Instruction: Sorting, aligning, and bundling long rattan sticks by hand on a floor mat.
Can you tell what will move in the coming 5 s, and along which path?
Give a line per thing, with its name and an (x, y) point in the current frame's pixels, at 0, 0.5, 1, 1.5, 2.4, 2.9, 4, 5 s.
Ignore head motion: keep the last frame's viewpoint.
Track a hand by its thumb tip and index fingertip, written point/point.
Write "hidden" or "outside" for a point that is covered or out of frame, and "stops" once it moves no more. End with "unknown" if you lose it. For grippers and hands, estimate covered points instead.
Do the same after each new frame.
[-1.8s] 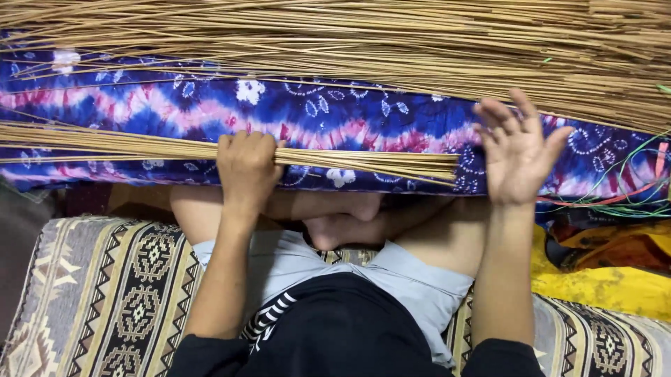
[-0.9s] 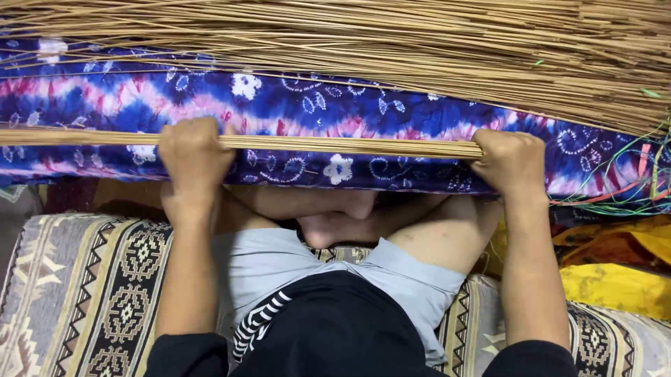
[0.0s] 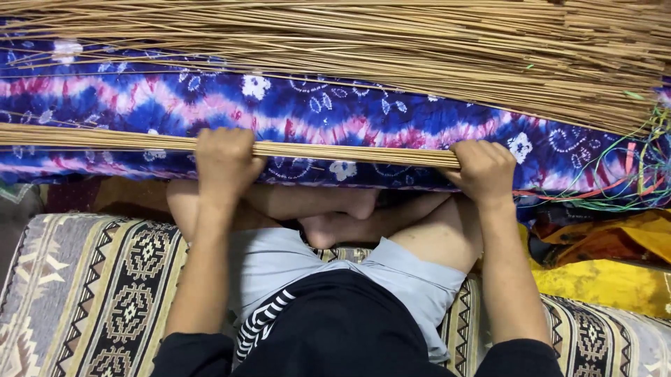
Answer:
small bundle of rattan sticks: (239, 148) (234, 153) (231, 143) (236, 142) (230, 138) (218, 155) (211, 165) (207, 149)
left hand: (255, 151)/(247, 151) (286, 137)/(269, 154) (290, 136)/(279, 146) (269, 133)/(252, 142) (280, 147)/(259, 136) (285, 149)/(259, 144) (276, 142)/(258, 136) (293, 104)/(289, 81)
right hand: (438, 155)/(456, 153) (538, 161)/(511, 111) (421, 163)/(390, 158) (432, 162)/(447, 159) (410, 158)/(430, 144) (409, 159)/(433, 142) (416, 162)/(425, 139) (410, 124)/(412, 98)

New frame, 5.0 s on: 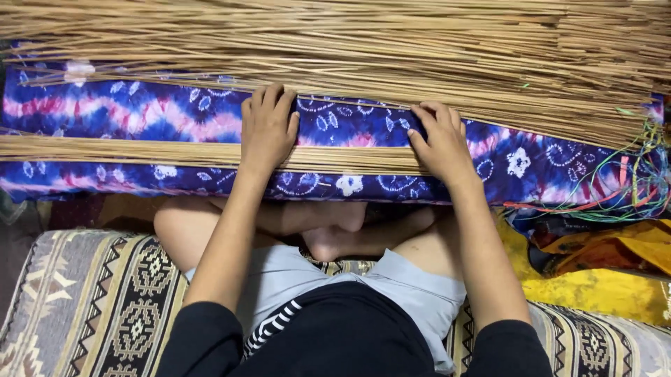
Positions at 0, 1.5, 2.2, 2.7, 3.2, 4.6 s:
single thin rattan stick: (278, 90) (270, 227) (382, 203) (256, 208) (219, 220) (345, 215)
left hand: (298, 116)/(294, 94) (330, 225)/(315, 233) (285, 189)/(266, 201) (327, 205)/(312, 214) (324, 212)/(317, 211) (327, 213)/(307, 224)
right hand: (410, 134)/(411, 110) (368, 226)/(374, 223) (410, 209)/(411, 209) (366, 205)/(376, 204) (354, 213)/(354, 212) (365, 215)/(365, 218)

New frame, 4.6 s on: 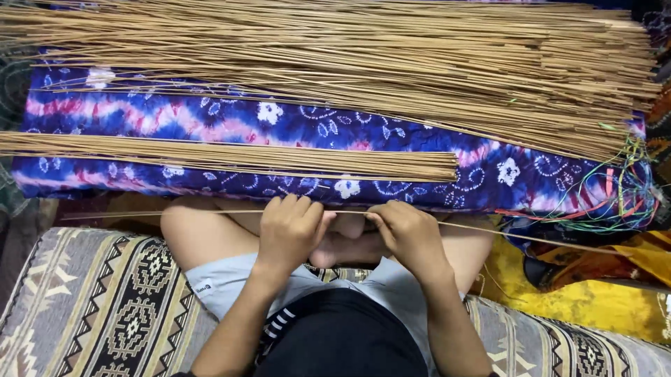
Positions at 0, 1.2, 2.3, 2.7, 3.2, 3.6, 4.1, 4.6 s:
small bundle of rattan sticks: (231, 157) (249, 153) (246, 152) (234, 159) (230, 161) (230, 161) (237, 165) (240, 166)
single thin rattan stick: (351, 212) (265, 152) hidden hidden hidden hidden hidden hidden
left hand: (334, 209)/(315, 219) (263, 149)/(254, 151) (278, 158)/(259, 134) (289, 166)/(270, 144) (286, 164)/(269, 145) (286, 165)/(270, 146) (273, 162)/(270, 158) (279, 154)/(272, 168)
right hand: (370, 212)/(370, 216) (423, 157)/(421, 152) (423, 166)/(428, 140) (414, 187)/(427, 166) (421, 200)/(433, 179) (424, 193)/(438, 177) (427, 190)/(435, 179) (526, 164)/(487, 133)

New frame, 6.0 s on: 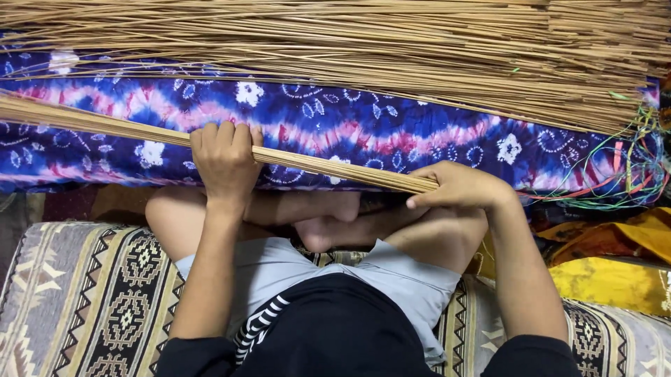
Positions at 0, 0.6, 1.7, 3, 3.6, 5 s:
small bundle of rattan sticks: (225, 147) (228, 156) (230, 151) (255, 144) (249, 146) (233, 149)
left hand: (255, 124)/(244, 142) (272, 149)/(256, 158) (247, 138)/(246, 153) (389, 149)/(388, 150) (368, 155)/(349, 137) (249, 140)/(236, 150)
right hand: (413, 207)/(403, 192) (421, 166)/(419, 154) (405, 184)/(405, 164) (405, 164)/(409, 160) (403, 162)/(410, 160) (423, 155)/(431, 155)

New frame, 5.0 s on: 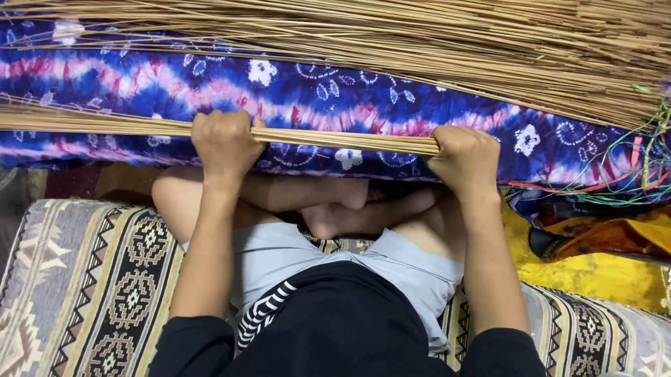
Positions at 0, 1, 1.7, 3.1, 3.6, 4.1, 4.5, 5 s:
small bundle of rattan sticks: (239, 132) (247, 143) (243, 135) (241, 120) stops
left hand: (256, 123)/(243, 133) (273, 126)/(262, 144) (257, 125)/(255, 135) (322, 136)/(299, 114) (319, 134)/(298, 108) (318, 134)/(297, 110) stops
right hand: (434, 146)/(442, 147) (499, 108)/(456, 103) (406, 200)/(423, 200) (413, 151)/(434, 126) (472, 107)/(462, 100) (459, 101)/(463, 100) (464, 108)/(470, 95) (464, 101)/(469, 101)

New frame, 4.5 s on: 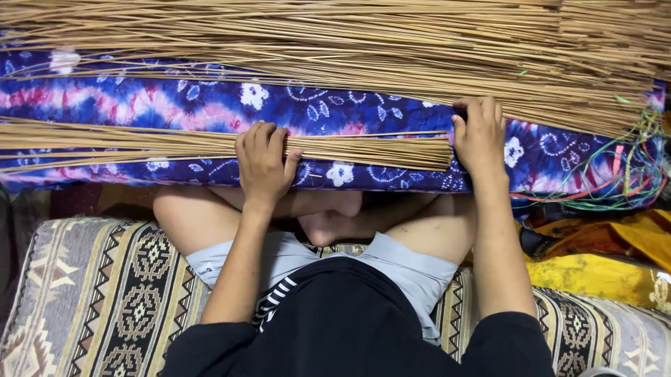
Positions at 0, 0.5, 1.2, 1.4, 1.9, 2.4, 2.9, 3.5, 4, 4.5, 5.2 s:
single thin rattan stick: (356, 90) (357, 94) (344, 148) (307, 145) (246, 174) (275, 178) (360, 181) (295, 153) (237, 163) (289, 168) (233, 173)
left hand: (306, 151)/(285, 131) (305, 151)/(283, 131) (276, 132)/(260, 127) (263, 141)/(239, 145) (271, 169)/(257, 172) (266, 172)/(250, 182) (309, 176)/(293, 192) (205, 156)/(192, 175) (255, 159)/(240, 162) (295, 161)/(279, 175) (249, 167)/(234, 182)
right hand: (453, 119)/(458, 106) (454, 110)/(459, 111) (499, 141)/(494, 142) (468, 149)/(462, 148) (394, 167)/(395, 169) (401, 176)/(404, 179) (358, 184)/(371, 185) (419, 170)/(418, 171) (383, 161)/(377, 160) (375, 168)/(383, 169) (418, 169)/(425, 173)

